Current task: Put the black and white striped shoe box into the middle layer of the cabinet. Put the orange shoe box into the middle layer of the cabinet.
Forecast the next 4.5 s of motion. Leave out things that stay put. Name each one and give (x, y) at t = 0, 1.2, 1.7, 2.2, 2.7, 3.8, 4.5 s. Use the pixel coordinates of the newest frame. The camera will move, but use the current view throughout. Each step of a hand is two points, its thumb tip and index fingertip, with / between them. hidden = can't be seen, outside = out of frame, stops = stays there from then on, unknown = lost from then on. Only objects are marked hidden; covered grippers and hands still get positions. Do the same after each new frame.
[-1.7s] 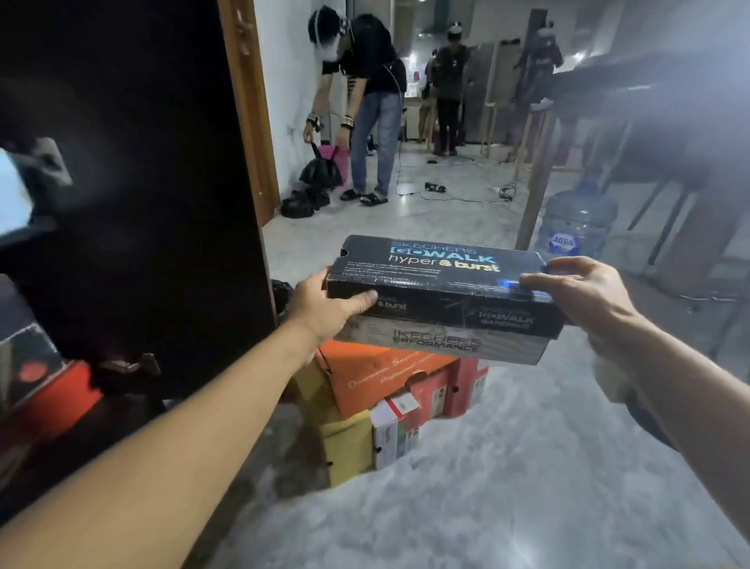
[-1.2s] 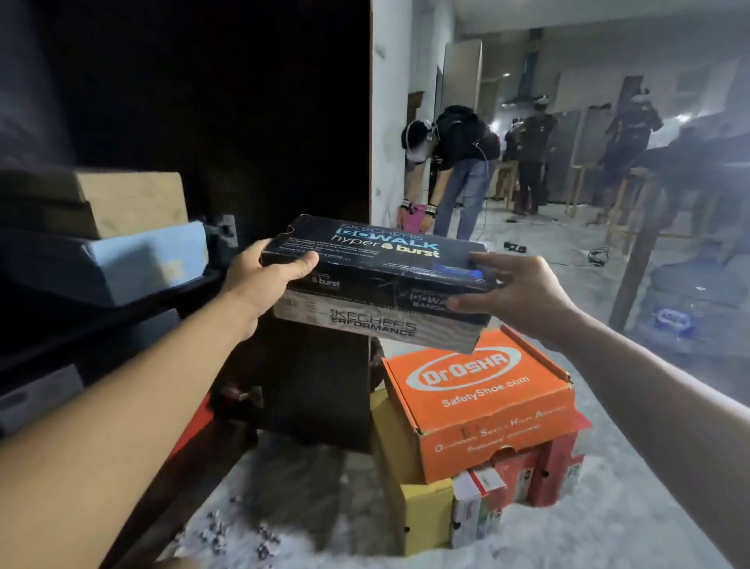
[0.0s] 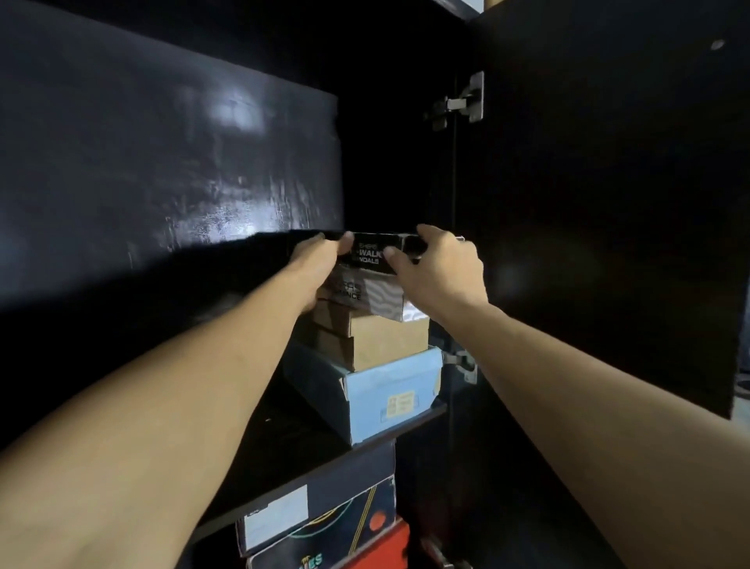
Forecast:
black and white striped shoe box: (377, 272) (363, 255) stops
left hand: (361, 231)/(338, 237) (601, 401)/(582, 398) outside outside outside unknown
right hand: (391, 246)/(413, 232) (663, 436)/(655, 438) outside outside outside unknown

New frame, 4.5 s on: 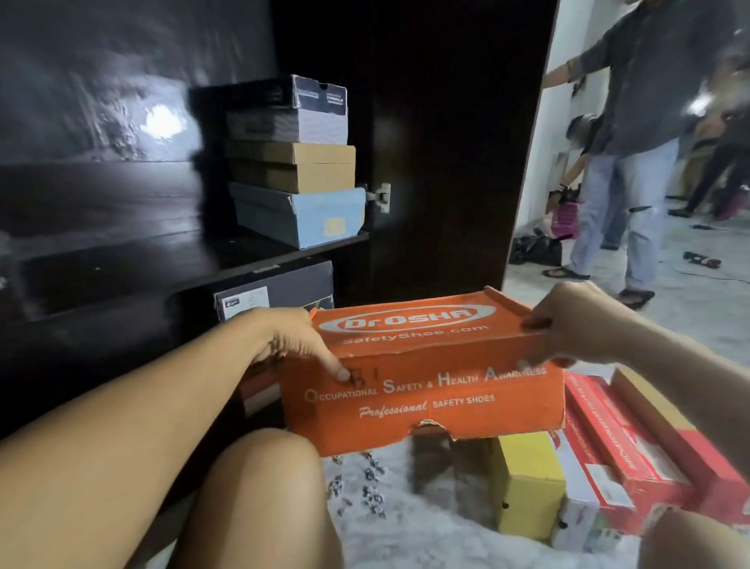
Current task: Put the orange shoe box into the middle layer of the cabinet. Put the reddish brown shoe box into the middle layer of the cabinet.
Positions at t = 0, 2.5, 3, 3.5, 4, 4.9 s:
orange Dr. Osha shoe box: (422, 370) (174, 241) (153, 238) stops
left hand: (349, 395)/(343, 370) (161, 287)/(145, 213) (191, 290)/(150, 260) (391, 316)/(373, 309) (559, 379)/(533, 368) (632, 418)/(613, 391)
right hand: (513, 362)/(526, 348) (252, 246)/(246, 192) (255, 253)/(240, 243) (414, 287)/(419, 277) (593, 376)/(594, 360) (725, 485)/outside

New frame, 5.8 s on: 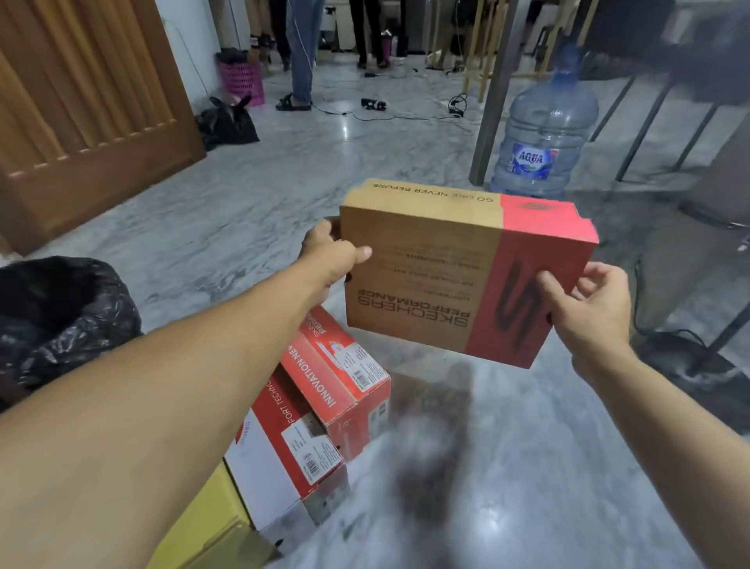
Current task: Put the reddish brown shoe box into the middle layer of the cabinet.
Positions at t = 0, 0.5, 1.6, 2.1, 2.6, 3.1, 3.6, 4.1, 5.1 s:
brown and red shoe box: (463, 272) (320, 201) hidden hidden hidden hidden hidden hidden hidden
left hand: (368, 251)/(352, 227) (211, 220)/(171, 165) unknown
right hand: (539, 274)/(573, 270) (503, 163)/(531, 173) unknown

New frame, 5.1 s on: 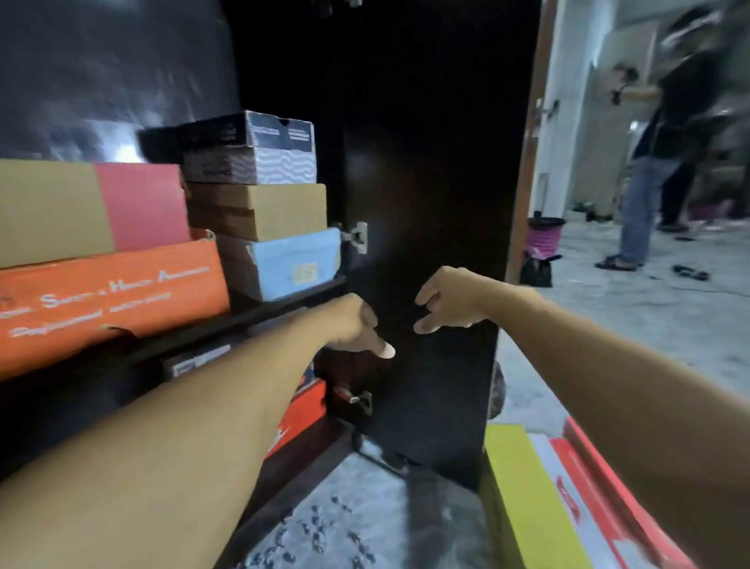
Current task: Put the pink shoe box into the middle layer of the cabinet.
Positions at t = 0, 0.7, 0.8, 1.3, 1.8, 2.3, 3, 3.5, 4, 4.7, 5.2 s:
pink Go Walk shoe box: (615, 493) (615, 493) (615, 493) (716, 484) outside outside outside outside (385, 300) (153, 81) (64, 108)
left hand: (397, 350)/(373, 324) (648, 504)/(628, 482) (643, 513)/(627, 486) (613, 487)/(606, 462) (662, 496)/(629, 462) (697, 482)/(650, 426) (675, 389)/(652, 356) (533, 349)/(506, 322) (308, 270)/(234, 230) outside outside
right hand: (410, 331)/(415, 302) (695, 526)/(700, 498) (694, 543)/(705, 520) outside/(726, 561) outside outside outside outside (508, 292)/(506, 216) (256, 86)/(278, 14) (166, 112)/(207, 69)

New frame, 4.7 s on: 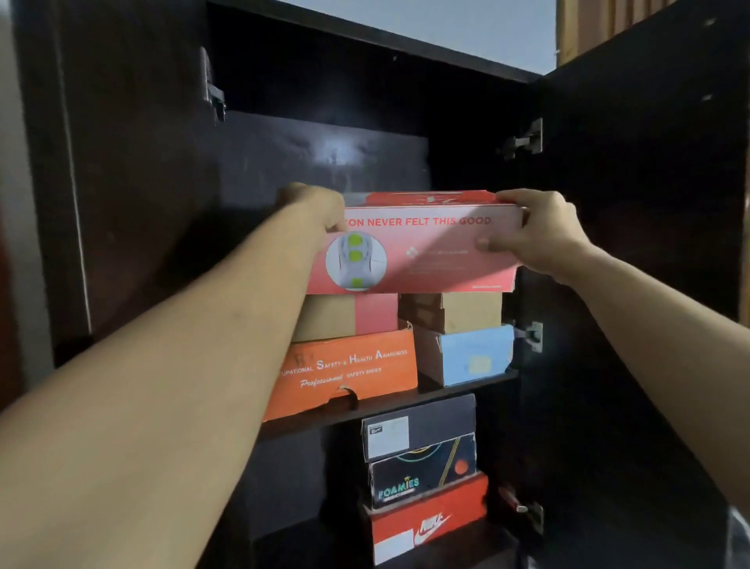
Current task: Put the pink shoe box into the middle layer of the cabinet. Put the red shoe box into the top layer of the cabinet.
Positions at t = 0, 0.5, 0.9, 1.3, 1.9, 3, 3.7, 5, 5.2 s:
pink Go Walk shoe box: (412, 244) (354, 253) (331, 249) (324, 250) stops
left hand: (336, 216)/(309, 201) (294, 230)/(268, 208) (288, 297)/(281, 235) (304, 328)/(289, 270) (352, 332)/(334, 297) outside outside outside outside
right hand: (477, 245)/(494, 198) (405, 251)/(431, 221) (388, 267)/(389, 251) (377, 295)/(379, 249) (403, 316)/(410, 305) outside outside outside outside

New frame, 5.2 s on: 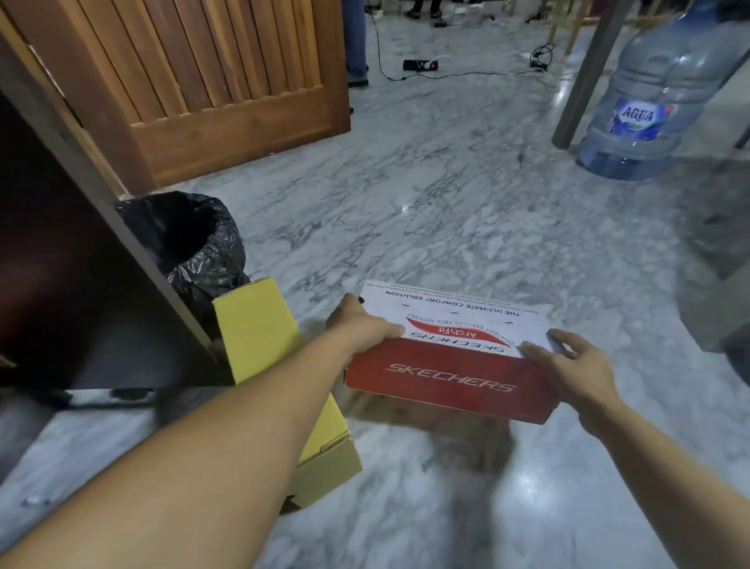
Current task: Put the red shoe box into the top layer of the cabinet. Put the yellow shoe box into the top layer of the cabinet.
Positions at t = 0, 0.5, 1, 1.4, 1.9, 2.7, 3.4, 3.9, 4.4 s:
red and white Skechers shoe box: (451, 352) (459, 276) hidden hidden hidden hidden hidden hidden hidden
left hand: (408, 326)/(358, 301) (358, 224)/(299, 189) unknown
right hand: (518, 342)/(545, 328) (578, 290)/(595, 226) unknown

